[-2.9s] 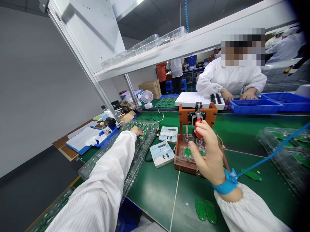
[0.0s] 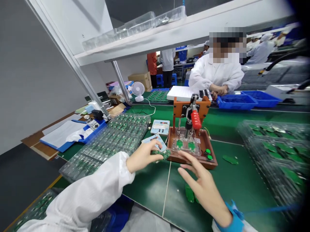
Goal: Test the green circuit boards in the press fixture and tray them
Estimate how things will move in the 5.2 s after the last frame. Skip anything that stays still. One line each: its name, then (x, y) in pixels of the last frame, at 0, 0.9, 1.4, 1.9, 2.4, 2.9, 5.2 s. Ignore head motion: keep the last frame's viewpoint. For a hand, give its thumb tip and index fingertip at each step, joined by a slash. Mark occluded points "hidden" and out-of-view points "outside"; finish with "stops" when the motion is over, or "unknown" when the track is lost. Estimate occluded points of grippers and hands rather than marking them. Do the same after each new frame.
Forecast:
red-handled press lever: (196, 120) (196, 120) (196, 120) (195, 119) (199, 98) (194, 81) (194, 81)
green circuit board: (191, 146) (191, 146) (191, 146) (191, 146) (191, 146) (191, 146) outside
bunch of green circuit boards: (164, 154) (183, 181) (182, 188) (181, 187) (180, 186) (179, 182) (179, 182)
green circuit board: hidden (202, 183) (207, 200) stops
left hand: (162, 156)/(161, 149) (185, 186)/(185, 180) (190, 202)/(182, 187) (176, 182)/(171, 184) (179, 180)/(170, 182) (176, 162)/(175, 165) unknown
right hand: (182, 167)/(181, 152) (211, 197)/(199, 187) (222, 211)/(196, 182) (199, 128)/(198, 110) (204, 96)/(194, 86) (212, 100)/(210, 95) outside

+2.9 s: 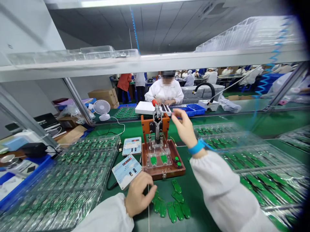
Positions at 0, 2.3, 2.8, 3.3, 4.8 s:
green circuit board: (164, 159) (233, 137) (233, 138) hidden hidden
green circuit board: (186, 210) (186, 210) (186, 210) (186, 210) (166, 159)
right hand: (170, 117)/(168, 112) (228, 134)/(228, 132) (229, 131)/(227, 129) (200, 227)/(190, 218) (165, 162)/(163, 158)

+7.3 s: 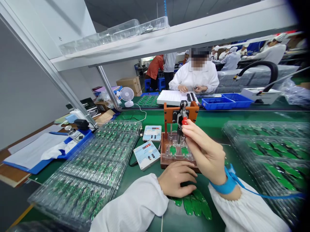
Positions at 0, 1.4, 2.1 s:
left hand: (199, 189)/(197, 187) (150, 157)/(151, 135) (149, 160)/(152, 137)

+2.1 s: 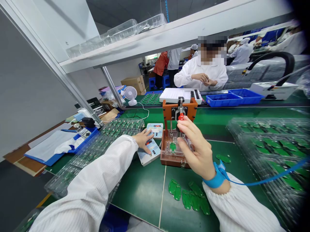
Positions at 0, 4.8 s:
left hand: (150, 156)/(154, 134) (156, 197)/(160, 201)
right hand: (180, 139)/(178, 125) (173, 195)/(169, 179)

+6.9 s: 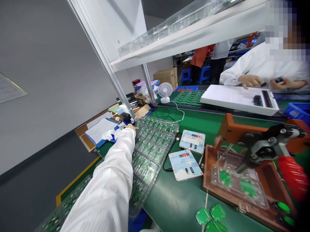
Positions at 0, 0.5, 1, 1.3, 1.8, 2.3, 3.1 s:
red-handled press lever: (293, 175) (293, 175) (293, 175) (293, 175) (293, 175) (298, 180) (286, 96)
green circuit board: hidden hidden outside (204, 213) (206, 216) (207, 218) (204, 215)

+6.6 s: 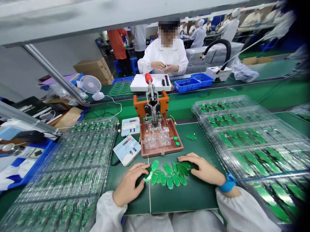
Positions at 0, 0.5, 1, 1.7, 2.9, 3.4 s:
red-handled press lever: (148, 79) (148, 79) (148, 79) (148, 79) (151, 121) (153, 121)
green circuit board: (148, 176) (148, 174) (152, 143) stops
green circuit board: (186, 166) (186, 164) (164, 140) (160, 141) stops
left hand: (141, 179)/(148, 176) (145, 177)/(149, 174) (151, 144)/(152, 141) (155, 155)/(155, 146) (164, 168)/(167, 162) (162, 165)/(166, 162)
right hand: (195, 171)/(177, 161) (188, 168)/(182, 160) (163, 143)/(160, 137) (171, 129)/(167, 125) (157, 134)/(146, 128) (159, 136)/(153, 130)

